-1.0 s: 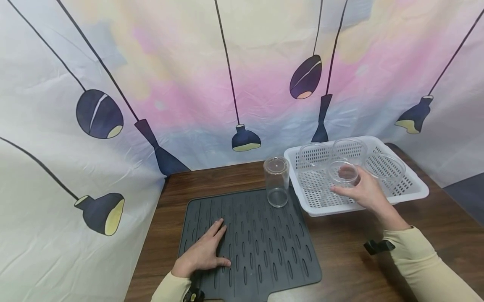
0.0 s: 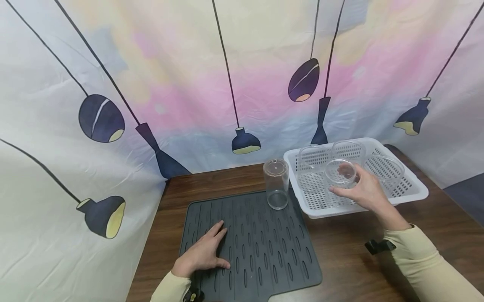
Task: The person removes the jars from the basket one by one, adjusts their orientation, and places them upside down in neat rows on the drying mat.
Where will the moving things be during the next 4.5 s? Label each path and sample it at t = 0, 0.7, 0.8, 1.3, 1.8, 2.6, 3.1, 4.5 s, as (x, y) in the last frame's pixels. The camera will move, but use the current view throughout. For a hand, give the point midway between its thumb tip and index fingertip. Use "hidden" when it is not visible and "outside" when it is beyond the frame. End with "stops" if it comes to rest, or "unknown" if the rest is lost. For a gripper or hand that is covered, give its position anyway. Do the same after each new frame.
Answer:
clear plastic jar: (340, 181) (337, 180) (336, 179) (331, 176) (324, 170) (314, 167) (308, 167) (291, 171)
left hand: (224, 248) (224, 235) (224, 231) (228, 216) (234, 207) (241, 195) (243, 190) (252, 179)
right hand: (331, 180) (327, 174) (326, 174) (323, 173) (316, 170) (303, 166) (296, 167) (277, 172)

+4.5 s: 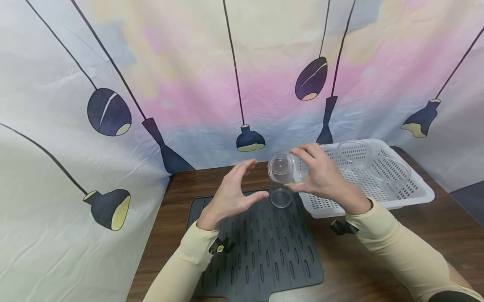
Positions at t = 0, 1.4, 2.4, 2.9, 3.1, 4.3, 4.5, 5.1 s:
clear plastic jar: (296, 169) (288, 174) (288, 173) (287, 174) (287, 174) (285, 172) stops
left hand: (257, 177) (262, 175) (268, 176) (267, 176) (266, 176) (260, 176) stops
right hand: (282, 170) (270, 176) (268, 179) (269, 178) (268, 179) (286, 169) (290, 167) (300, 159)

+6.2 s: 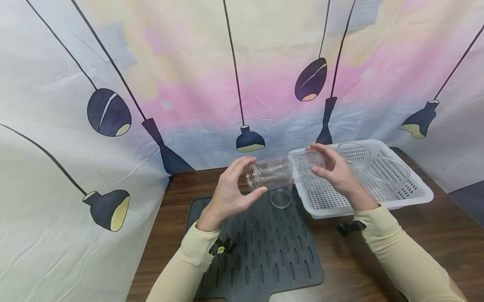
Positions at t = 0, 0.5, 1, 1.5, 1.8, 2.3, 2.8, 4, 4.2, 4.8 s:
clear plastic jar: (285, 169) (285, 168) (286, 169) (287, 169) (288, 170) (289, 170) (291, 171) (291, 185) (292, 185) (293, 189)
right hand: (305, 157) (303, 158) (303, 158) (305, 159) (306, 159) (306, 159) (308, 159) (306, 168) (306, 169) (300, 173)

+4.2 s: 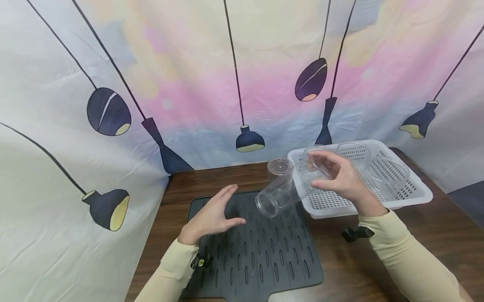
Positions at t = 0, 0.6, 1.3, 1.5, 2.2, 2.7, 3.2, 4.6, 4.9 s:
clear plastic jar: (292, 185) (293, 189) (291, 193) (291, 194) (288, 196) (287, 199) (285, 201) (283, 205) (283, 204)
left hand: (235, 203) (234, 208) (232, 214) (233, 216) (234, 221) (235, 226) (235, 232) (234, 233) unknown
right hand: (306, 169) (300, 173) (291, 180) (290, 182) (285, 186) (281, 190) (276, 192) (273, 196) (274, 196)

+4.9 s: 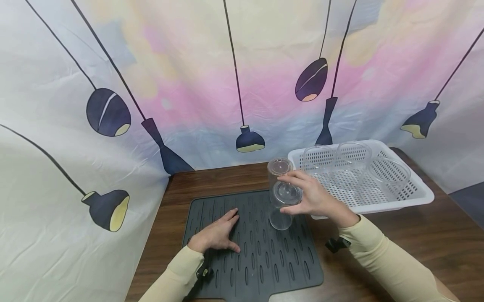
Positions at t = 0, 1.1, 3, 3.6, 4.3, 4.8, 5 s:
right hand: (274, 196) (272, 199) (304, 171) (336, 160) (358, 157) (372, 153) (375, 152)

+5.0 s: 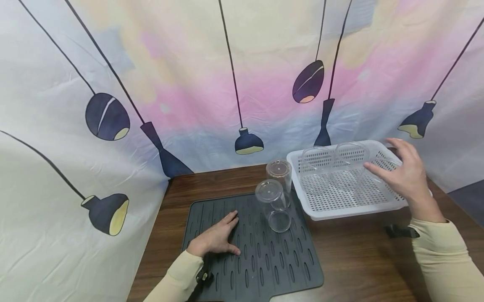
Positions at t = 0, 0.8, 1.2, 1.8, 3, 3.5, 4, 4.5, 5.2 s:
clear plastic jar: (386, 180) (386, 180) (386, 180) (386, 180) (386, 179) (386, 179) (387, 177) (390, 174) (385, 169)
right hand: (372, 152) (381, 153) (381, 154) (382, 160) (383, 173) (384, 173) (386, 169) (388, 164) (381, 156)

